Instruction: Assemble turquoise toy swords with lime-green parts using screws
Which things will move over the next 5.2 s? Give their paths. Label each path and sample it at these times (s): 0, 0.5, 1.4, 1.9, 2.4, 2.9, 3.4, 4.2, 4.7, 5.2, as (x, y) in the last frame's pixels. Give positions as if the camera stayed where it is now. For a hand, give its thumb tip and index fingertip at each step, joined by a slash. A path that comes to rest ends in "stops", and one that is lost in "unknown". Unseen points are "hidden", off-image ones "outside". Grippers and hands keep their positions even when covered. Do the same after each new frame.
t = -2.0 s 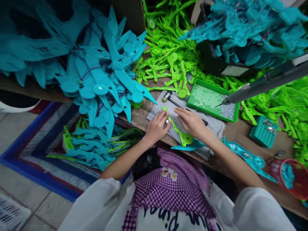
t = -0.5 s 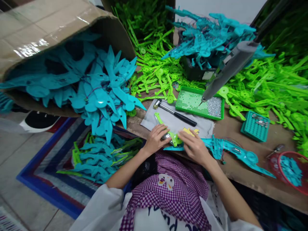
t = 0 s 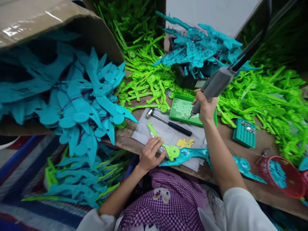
grey electric screwdriver: (215, 88) (208, 93) (221, 89) (208, 89) (214, 89) (156, 100) (144, 101) (189, 80) (187, 81) (198, 99)
left hand: (163, 152)/(164, 142) (160, 144)/(159, 132) (157, 140)/(156, 130) (157, 140)/(156, 131) (158, 140)/(156, 131) (158, 140)/(156, 131) (158, 140)/(156, 132) (158, 140)/(156, 131) (158, 140)/(156, 131) (177, 171)/(179, 157)
right hand: (198, 93)/(196, 94) (196, 95)/(192, 97) (207, 93)/(200, 94) (197, 93)/(193, 95) (204, 92)/(198, 92) (144, 108)/(144, 107) (134, 110)/(140, 114) (178, 83)/(177, 86) (176, 85)/(176, 88) (181, 105)/(175, 103)

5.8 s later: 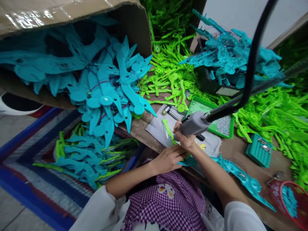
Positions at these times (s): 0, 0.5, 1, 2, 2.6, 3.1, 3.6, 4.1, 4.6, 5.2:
lime-green lever part with round end: (171, 136) (172, 134) (177, 134) (177, 135) (173, 137) (172, 137) (171, 136) (172, 134) (168, 134) (168, 132)
long turquoise toy sword body: (220, 165) (220, 165) (220, 165) (220, 165) (220, 165) (220, 165) (220, 165) (220, 165) (220, 165) (207, 154)
grey electric screwdriver: (193, 124) (239, 116) (229, 92) (261, 96) (236, 146) (221, 146) (205, 152) (281, 159) (273, 136) (304, 91)
left hand: (183, 166)/(189, 156) (183, 163)/(189, 151) (188, 142)/(187, 142) (188, 143)/(187, 142) (188, 143)/(187, 141) (185, 143)/(185, 140) (183, 143)/(183, 142) (180, 142)/(178, 140) (174, 141)/(172, 139) (172, 138)/(170, 138)
right hand: (175, 131)/(175, 130) (214, 120)/(204, 114) (218, 92)/(212, 95) (244, 99)/(230, 99) (210, 148)/(196, 138) (194, 146)/(189, 141) (181, 152)/(184, 150) (240, 149)/(233, 145) (238, 135)/(229, 131) (213, 174)/(213, 173)

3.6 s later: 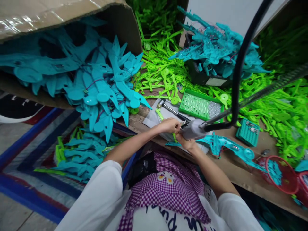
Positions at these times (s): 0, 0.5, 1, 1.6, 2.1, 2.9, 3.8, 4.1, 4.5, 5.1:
lime-green lever part with round end: (167, 124) (166, 123) (161, 122) (161, 121) (162, 119) stops
long turquoise toy sword body: (216, 143) (216, 143) (216, 143) (202, 139) (210, 136) (200, 138) (194, 137) stops
grey electric screwdriver: (193, 130) (251, 125) (246, 108) (262, 68) stops
lime-green lever part with round end: hidden hidden hidden (229, 106) (229, 106) (229, 106) (235, 102) (232, 118) (237, 115) (238, 115)
left hand: (179, 131)/(179, 131) (176, 131)/(174, 129) (170, 130)/(168, 129) (168, 128)/(166, 128) (240, 157)/(238, 154) (250, 162)/(264, 150) (237, 123)/(231, 129) (231, 121)/(226, 126) (231, 121)/(222, 123) (236, 125)/(225, 125)
right hand: (175, 135)/(179, 135) (223, 124)/(219, 123) (220, 112)/(215, 112) (207, 156)/(208, 156) (251, 163)/(249, 160) (257, 161)/(254, 162) (234, 110)/(233, 109) (241, 119)/(236, 117) (248, 116)/(243, 110) (272, 138)/(266, 135)

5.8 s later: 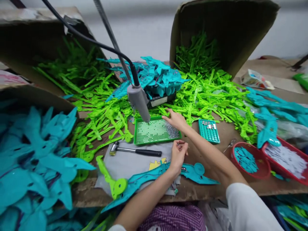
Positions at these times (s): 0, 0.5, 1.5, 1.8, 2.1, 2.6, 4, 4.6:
small teal perforated tray: (209, 131) (209, 131) (209, 131) (209, 128) (219, 128) (225, 132) stops
right hand: (167, 116)/(168, 112) (195, 127)/(193, 124) (188, 120)/(190, 113) (201, 130)/(200, 124) (213, 132)/(212, 127) (205, 125)/(202, 119) (205, 102)/(203, 99) (195, 105)/(198, 98)

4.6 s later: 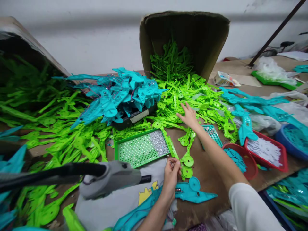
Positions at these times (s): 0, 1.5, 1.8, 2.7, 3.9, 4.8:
right hand: (177, 114)/(179, 105) (195, 97)/(195, 94) (196, 100)/(201, 94) (178, 93)/(181, 81) (159, 87)/(171, 85) (161, 87)/(170, 80)

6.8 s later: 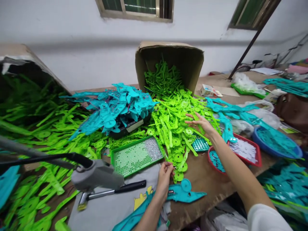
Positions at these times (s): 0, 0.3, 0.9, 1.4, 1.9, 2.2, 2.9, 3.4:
lime-green lever part with round end: hidden hidden hidden hidden hidden hidden (176, 123) (194, 118)
right hand: (193, 122)/(193, 109) (193, 123)/(192, 113) (199, 111)/(199, 109) (192, 117)/(190, 116) (174, 132)/(171, 126) (180, 126)/(177, 121) (174, 127)/(169, 126) (194, 120)/(192, 121)

